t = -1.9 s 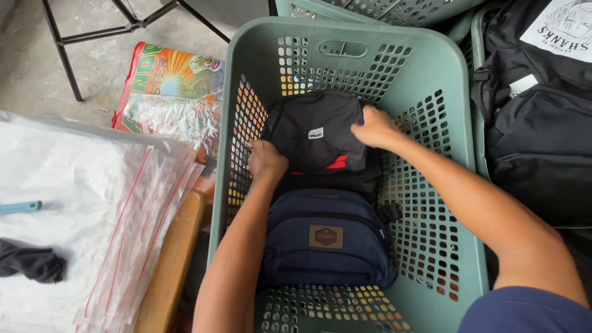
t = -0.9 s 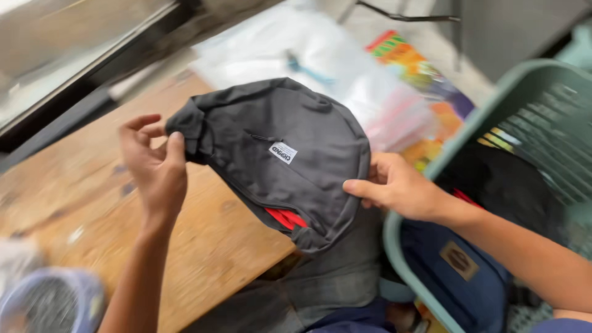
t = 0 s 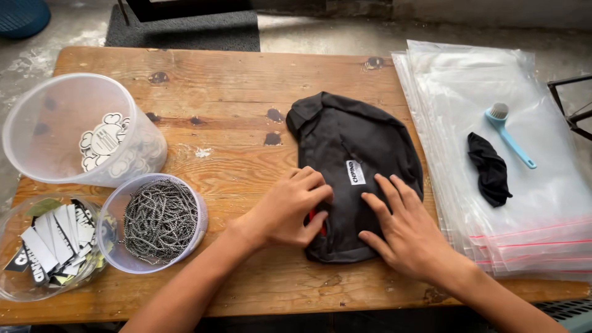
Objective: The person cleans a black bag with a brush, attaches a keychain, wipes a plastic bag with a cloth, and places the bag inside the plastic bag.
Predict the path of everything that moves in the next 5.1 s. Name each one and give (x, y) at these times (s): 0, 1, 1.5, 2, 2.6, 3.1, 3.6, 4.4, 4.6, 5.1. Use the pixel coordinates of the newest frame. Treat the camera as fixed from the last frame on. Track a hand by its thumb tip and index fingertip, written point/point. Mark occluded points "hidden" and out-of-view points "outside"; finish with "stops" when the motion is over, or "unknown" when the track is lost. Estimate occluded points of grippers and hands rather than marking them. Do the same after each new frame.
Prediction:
black bag with white label: (356, 171) (370, 181) (363, 182) (365, 176) (366, 177) (367, 180) (371, 182) (366, 198) stops
light blue brush: (509, 137) (507, 138) (495, 130) (356, 195) (353, 189) (350, 234) (353, 207) (357, 171) (356, 172) (354, 175)
left hand: (324, 215)/(325, 204) (347, 231)/(331, 223) (333, 215)/(316, 192) (327, 217)/(320, 198) (330, 211)/(330, 198) (321, 218)/(317, 207) (320, 222)/(327, 189) (332, 178)/(324, 176) (324, 142)/(330, 133) (329, 134)/(317, 120)
right hand: (361, 236)/(365, 196) (510, 149)/(527, 139) (512, 153)/(518, 140) (359, 209)/(364, 192) (355, 208)/(363, 187) (365, 244)/(353, 241) (366, 208)/(354, 200) (365, 181)/(365, 169) (367, 180)/(365, 171) (364, 184)/(359, 175)

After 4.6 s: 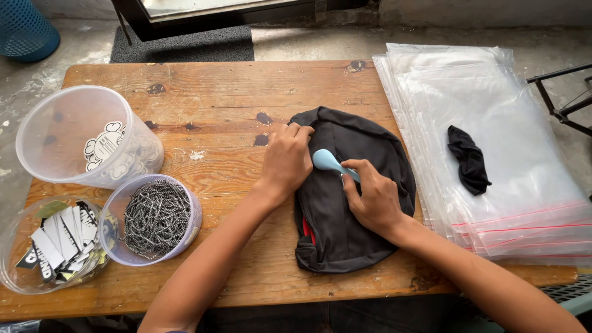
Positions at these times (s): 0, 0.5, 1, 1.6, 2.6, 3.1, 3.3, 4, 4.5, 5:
light blue brush: (339, 167) (337, 171) (328, 160) (330, 146) (360, 148) (351, 189) (365, 247) (364, 257) (357, 143) (330, 121)
left hand: (307, 141)/(312, 132) (311, 133)/(299, 121) (294, 142)/(301, 123) (294, 142)/(296, 119) (319, 170)/(323, 170) (317, 168)/(316, 171) (312, 171)/(316, 173) (337, 200)/(329, 175) (340, 201)/(340, 170) (338, 201)/(338, 169)
right hand: (347, 174)/(345, 165) (344, 178)/(340, 169) (334, 167)/(333, 159) (333, 157)/(331, 146) (366, 154)/(363, 143) (357, 197)/(352, 189) (373, 252)/(365, 246) (380, 261)/(365, 256) (363, 152)/(361, 142) (346, 131)/(335, 125)

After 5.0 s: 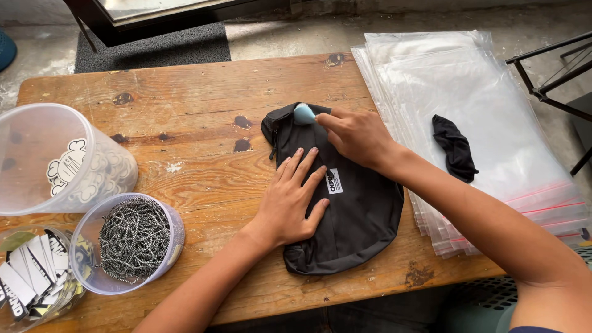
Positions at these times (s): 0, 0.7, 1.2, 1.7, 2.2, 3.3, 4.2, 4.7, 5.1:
light blue brush: (314, 118) (344, 141) (326, 116) (381, 146) (394, 241) (399, 186) (401, 233) (381, 167) (380, 145)
right hand: (331, 127)/(320, 121) (351, 148)/(353, 142) (348, 128)/(337, 117) (401, 167)/(391, 150) (411, 242)/(393, 245) (414, 200)/(406, 191) (417, 238)/(403, 233) (396, 185)/(386, 174) (392, 162)/(384, 152)

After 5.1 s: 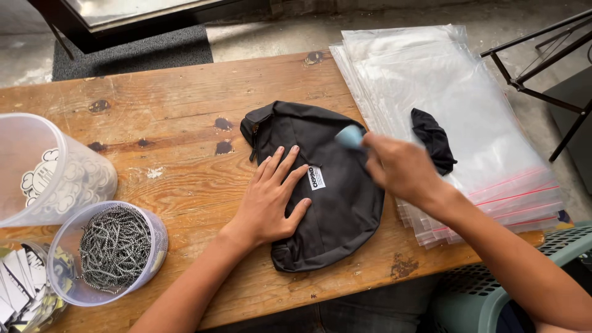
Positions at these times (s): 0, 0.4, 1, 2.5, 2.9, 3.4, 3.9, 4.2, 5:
black bag with white label: (320, 183) (321, 184) (320, 184) (308, 181) (307, 184) (306, 187) (309, 179) (309, 138) (317, 194)
light blue brush: (358, 141) (412, 149) (419, 149) (343, 103) (376, 177) (359, 216) (409, 158) (449, 134) (353, 146)
left hand: (309, 203)/(307, 168) (312, 192)/(311, 161) (364, 174)/(374, 158) (367, 210)/(360, 209) (366, 207)/(360, 207) (267, 216)/(278, 215) (277, 238)/(280, 210) (268, 169)/(249, 164) (270, 150)/(254, 157)
right hand: (370, 156)/(363, 147) (416, 159)/(414, 149) (426, 158)/(424, 147) (355, 111)/(350, 104) (387, 184)/(382, 177) (366, 200)/(366, 201) (380, 147)/(395, 155) (400, 138)/(433, 122) (360, 159)/(369, 155)

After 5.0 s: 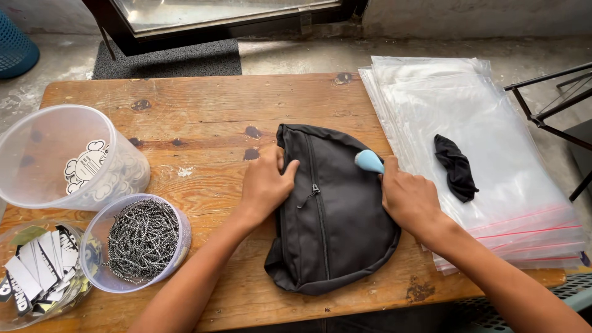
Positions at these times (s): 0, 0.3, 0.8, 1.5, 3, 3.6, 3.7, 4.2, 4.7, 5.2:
light blue brush: (376, 166) (372, 166) (365, 152) (359, 158) (358, 253) (390, 237) (421, 208) (431, 213) (387, 171) (337, 134)
left hand: (297, 163)/(280, 168) (289, 150)/(288, 164) (288, 156)/(293, 163) (299, 166)/(305, 152) (333, 211)/(341, 178) stops
right hand: (382, 179)/(391, 176) (387, 179)/(390, 174) (372, 165)/(377, 158) (386, 167)/(376, 153) (364, 258)/(362, 256) (402, 252)/(397, 248) (429, 231)/(425, 223) (438, 229)/(434, 221) (391, 176)/(392, 169) (347, 144)/(342, 138)

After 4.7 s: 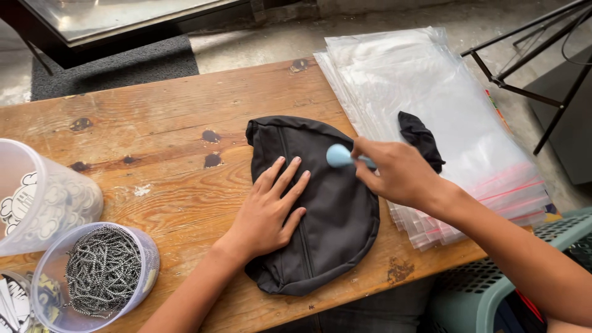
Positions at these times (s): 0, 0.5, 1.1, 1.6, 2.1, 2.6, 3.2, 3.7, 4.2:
light blue brush: (352, 158) (298, 127) (368, 203) (326, 127) (339, 234) (347, 272) (319, 225) (308, 169) (299, 115)
left hand: (304, 210)/(311, 174) (302, 211)/(310, 174) (305, 212)/(290, 167) (301, 212)/(290, 169) (300, 209)/(290, 164) (300, 209)/(303, 169) (294, 202)/(301, 168) (285, 200)/(278, 160) (283, 198)/(269, 164)
right hand: (357, 163)/(357, 156) (309, 135)/(304, 129) (376, 206)/(368, 207) (328, 132)/(330, 125) (347, 243)/(345, 240) (352, 262)/(351, 262) (328, 236)/(323, 229) (312, 171)/(311, 162) (302, 122)/(304, 116)

